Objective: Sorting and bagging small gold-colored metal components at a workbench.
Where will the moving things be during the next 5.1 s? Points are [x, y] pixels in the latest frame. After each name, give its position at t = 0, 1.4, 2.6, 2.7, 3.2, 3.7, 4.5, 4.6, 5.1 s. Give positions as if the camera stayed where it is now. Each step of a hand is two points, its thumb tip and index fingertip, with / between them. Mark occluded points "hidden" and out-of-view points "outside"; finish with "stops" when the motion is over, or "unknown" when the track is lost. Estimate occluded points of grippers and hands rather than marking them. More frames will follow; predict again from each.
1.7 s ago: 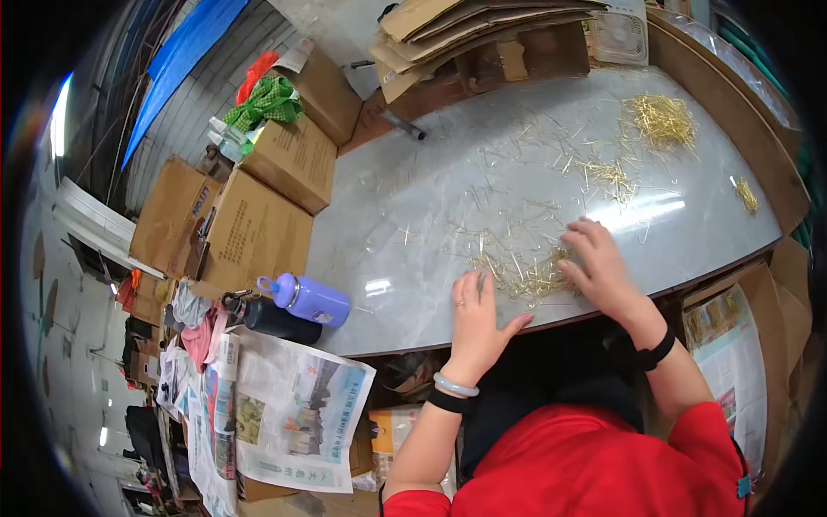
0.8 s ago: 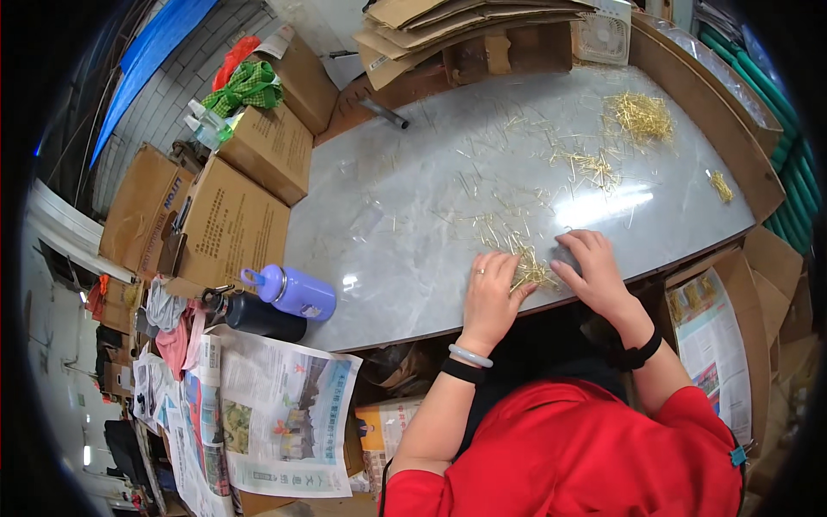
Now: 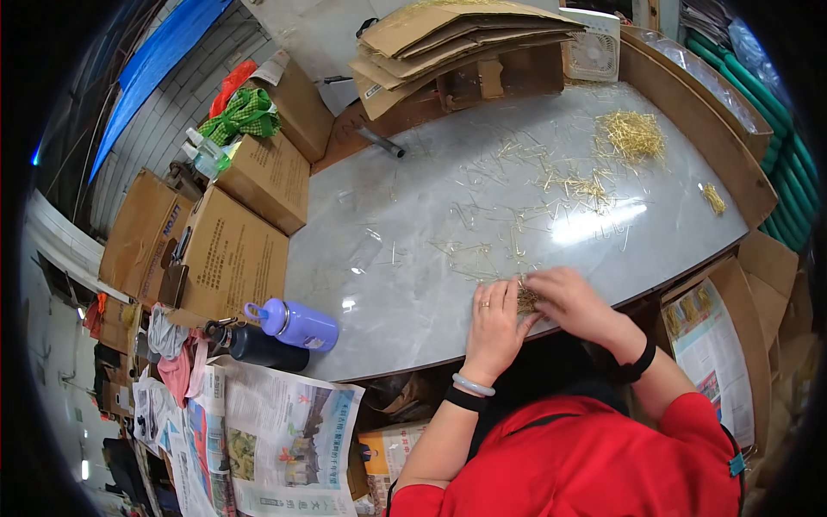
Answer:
bunch of gold metal pins: [526, 297] [529, 299] [524, 299] [517, 298] [518, 302] [497, 303] [500, 301] [500, 306] [509, 303]
left hand: [534, 314]/[515, 280] [533, 313]/[521, 283] [531, 322]/[511, 275] [526, 318]/[498, 271] [533, 321]/[501, 269] [501, 325]/[483, 275] [490, 328]/[477, 280] [494, 329]/[483, 279] [518, 316]/[500, 282]
right hand: [540, 304]/[532, 280] [489, 266]/[499, 250] [539, 304]/[524, 270] [532, 306]/[522, 273] [522, 321]/[511, 278] [520, 323]/[506, 287] [518, 318]/[506, 280] [519, 319]/[504, 285] [534, 310]/[508, 278]

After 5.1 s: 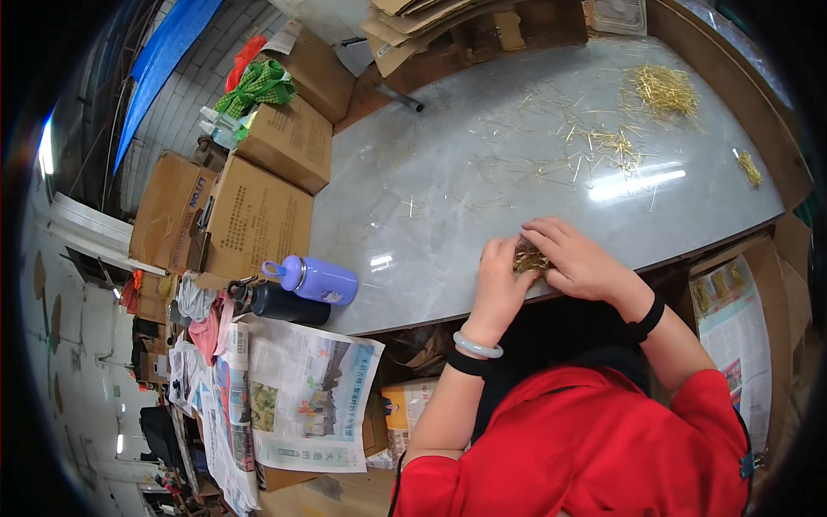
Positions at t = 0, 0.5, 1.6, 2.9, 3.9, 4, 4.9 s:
small clear plastic tray: [382, 209] [382, 209] [382, 209] [375, 202] [524, 347] [533, 335] [517, 271]
left hand: [538, 274]/[520, 238] [539, 279]/[527, 230] [539, 276]/[524, 231] [374, 209]/[371, 228] [512, 351]/[506, 357] [522, 340]/[516, 333] [514, 281]/[485, 238]

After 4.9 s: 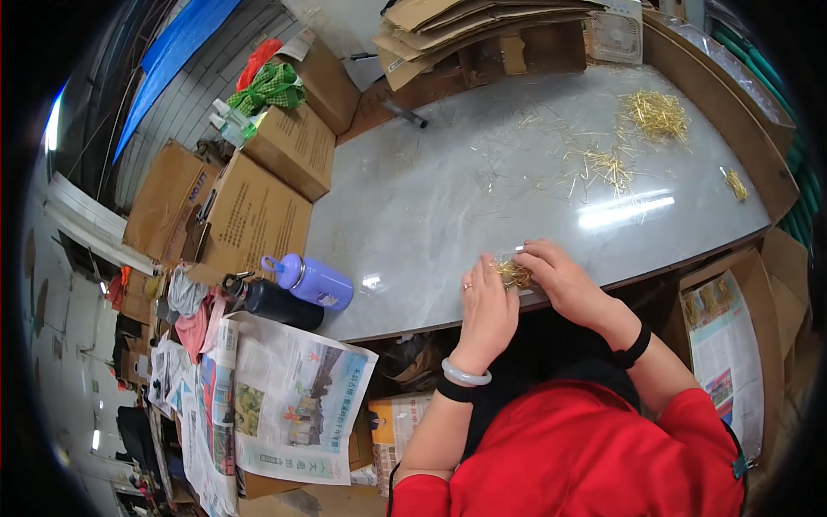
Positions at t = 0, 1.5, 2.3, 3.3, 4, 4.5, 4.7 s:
bunch of gold metal pins: [513, 274] [532, 271] [536, 269] stops
small clear plastic tray: [516, 278] [545, 257] [540, 259] stops
left hand: [509, 292]/[483, 249] [545, 292]/[520, 253] [552, 304]/[523, 254] [552, 290]/[522, 247] stops
right hand: [537, 279]/[519, 256] [560, 275]/[560, 262] [551, 284]/[541, 287] [569, 244]/[570, 239] [553, 278]/[562, 260] [567, 262]/[570, 257] [562, 264]/[567, 259]

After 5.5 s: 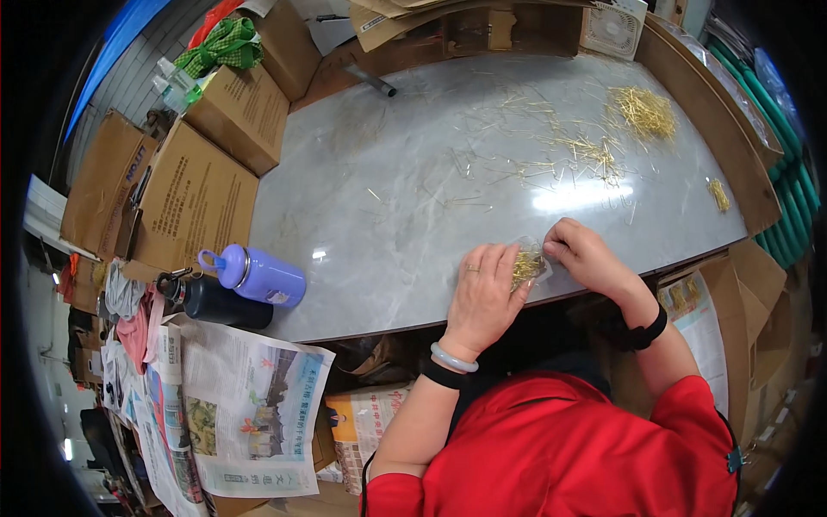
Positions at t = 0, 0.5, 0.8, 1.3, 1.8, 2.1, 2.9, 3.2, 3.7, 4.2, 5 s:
bunch of gold metal pins: [523, 266] [527, 263] [528, 264] [529, 264] [528, 267] [524, 265] [525, 267] [523, 270] [516, 261] [531, 250] [535, 255]
left hand: [527, 283]/[516, 245] [530, 283]/[517, 244] [532, 282]/[517, 244] [534, 283]/[521, 243] [531, 281]/[520, 250] [536, 285]/[518, 244] [534, 287]/[516, 244] [533, 287]/[516, 245] [526, 275]/[498, 231] [516, 278]/[510, 265] [537, 285]/[522, 245]
right hand: [546, 251]/[548, 246] [549, 243]/[545, 235] [552, 256]/[549, 246] [551, 248]/[552, 243] [552, 296]/[554, 280] [547, 283]/[550, 274] [545, 253]/[541, 238] [537, 258]/[536, 251] [548, 244]/[545, 231] [549, 274]/[554, 267] [560, 264]/[565, 260]

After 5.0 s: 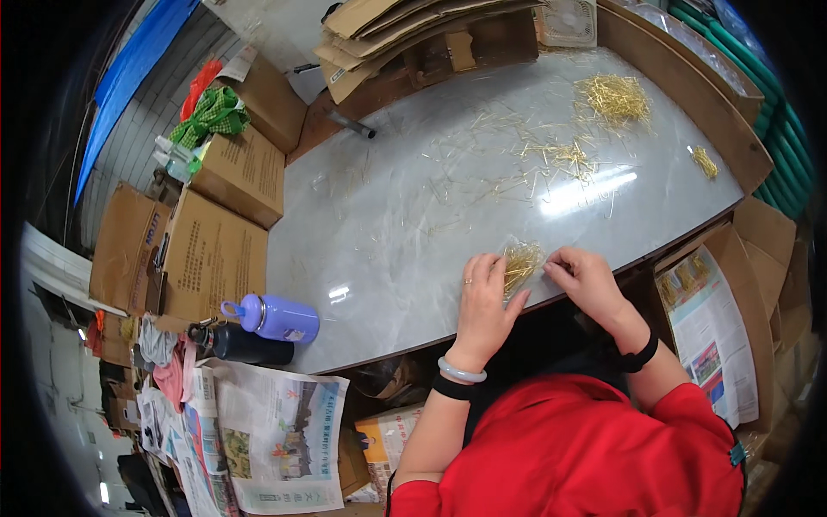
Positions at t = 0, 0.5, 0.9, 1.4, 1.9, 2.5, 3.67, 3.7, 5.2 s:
bunch of gold metal pins: [518, 265] [510, 269] [507, 273] [506, 276] [509, 279] [513, 282] [511, 279] [511, 278] [501, 280]
small clear plastic tray: [521, 269] [515, 272] [509, 276] [512, 279] [515, 283] [515, 283] [518, 282] [518, 281] [504, 285]
left hand: [525, 293]/[504, 257] [520, 288]/[494, 255] [518, 294]/[494, 256] [512, 293]/[496, 262] [520, 294]/[496, 261] [523, 294]/[498, 260] [520, 290]/[499, 261] [519, 291]/[498, 261] [514, 301]/[488, 263]
right hand: [545, 269]/[550, 264] [539, 266]/[543, 259] [537, 258]/[540, 254] [527, 262]/[529, 256] [523, 259]/[523, 250] [525, 265]/[528, 263] [523, 257]/[524, 252] [524, 255]/[526, 251] [511, 268]/[512, 243]

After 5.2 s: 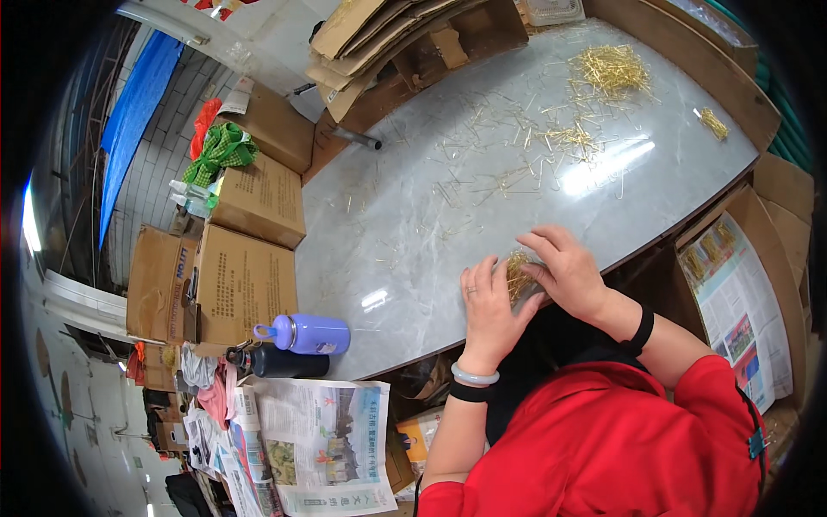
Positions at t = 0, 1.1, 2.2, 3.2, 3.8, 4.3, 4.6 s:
bunch of gold metal pins: [518, 275] [505, 283] [510, 272] [516, 266] [516, 266] [505, 272] [500, 276]
small clear plastic tray: [522, 280] [508, 288] [511, 276] [518, 269] [518, 271] [508, 282] [502, 280]
left hand: [535, 294]/[505, 260] [523, 313]/[469, 244] [517, 290]/[480, 247] [524, 282]/[499, 252] [523, 281]/[503, 254] [518, 294]/[487, 247] [512, 303]/[465, 240]
right hand: [526, 263]/[524, 238] [516, 307]/[502, 261] [529, 289]/[503, 253] [527, 249]/[525, 242] [520, 245]/[521, 239] [512, 272]/[507, 243] [507, 304]/[501, 254]

